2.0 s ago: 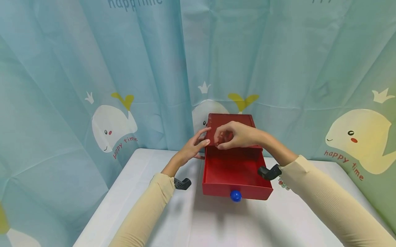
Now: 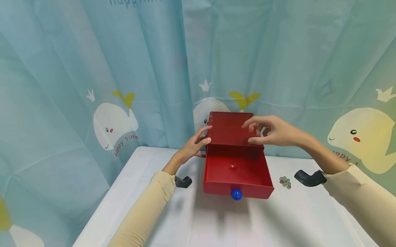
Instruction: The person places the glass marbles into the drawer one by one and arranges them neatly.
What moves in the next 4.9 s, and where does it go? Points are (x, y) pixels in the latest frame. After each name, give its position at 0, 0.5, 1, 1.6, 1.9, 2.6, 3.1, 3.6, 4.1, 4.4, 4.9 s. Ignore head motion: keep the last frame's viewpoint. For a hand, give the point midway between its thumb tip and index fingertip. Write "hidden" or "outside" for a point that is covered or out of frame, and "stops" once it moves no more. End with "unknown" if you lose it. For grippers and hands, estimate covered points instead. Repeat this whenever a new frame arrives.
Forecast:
right hand: (247, 137) (266, 139) (274, 142) (281, 151) (284, 157) (289, 174) (291, 183) (290, 189) stops

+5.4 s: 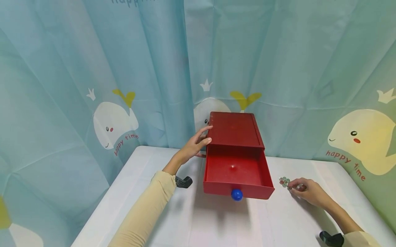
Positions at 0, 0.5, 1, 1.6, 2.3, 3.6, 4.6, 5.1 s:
clear glass marble: (289, 188) (289, 188) (292, 183) (295, 170) (297, 154) (296, 139) (282, 134) (270, 132)
right hand: (290, 190) (290, 191) (293, 186) (294, 173) (298, 159) (296, 142) (283, 137) (270, 134)

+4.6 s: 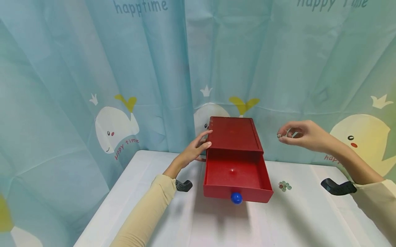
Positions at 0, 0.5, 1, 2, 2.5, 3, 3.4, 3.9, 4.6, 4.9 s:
clear glass marble: (279, 136) (266, 134) (252, 133) (224, 139) (220, 141) (219, 143) (207, 183) stops
right hand: (281, 140) (268, 138) (253, 137) (225, 142) (221, 145) (220, 146) (219, 146) (220, 145) (225, 141) (231, 138)

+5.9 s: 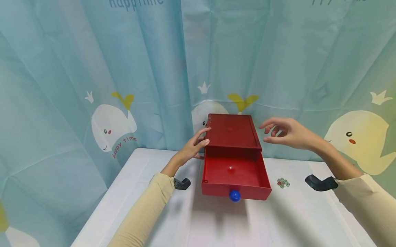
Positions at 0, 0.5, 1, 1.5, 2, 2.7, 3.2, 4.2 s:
right hand: (263, 136) (274, 140) (281, 151) (285, 162) (287, 169) (288, 182) (288, 185) (289, 186)

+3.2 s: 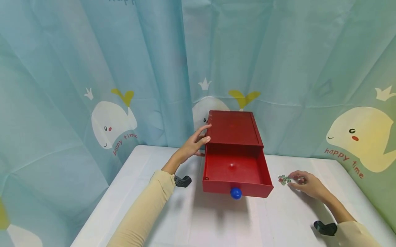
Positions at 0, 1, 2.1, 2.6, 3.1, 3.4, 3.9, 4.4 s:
green-tinted glass marble: (289, 181) (289, 180) (290, 175) (289, 167) (289, 164) (288, 159) (290, 149) (289, 141)
right hand: (290, 182) (291, 183) (291, 176) (289, 169) (289, 166) (290, 161) (292, 152) (290, 144)

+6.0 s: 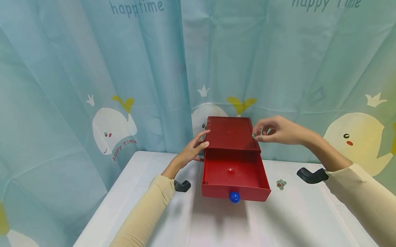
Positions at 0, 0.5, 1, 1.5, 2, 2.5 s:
green-tinted glass marble: (254, 136) (233, 137) (220, 142) (219, 142) (218, 143) (206, 177)
right hand: (256, 139) (235, 141) (222, 145) (220, 145) (219, 145) (218, 143)

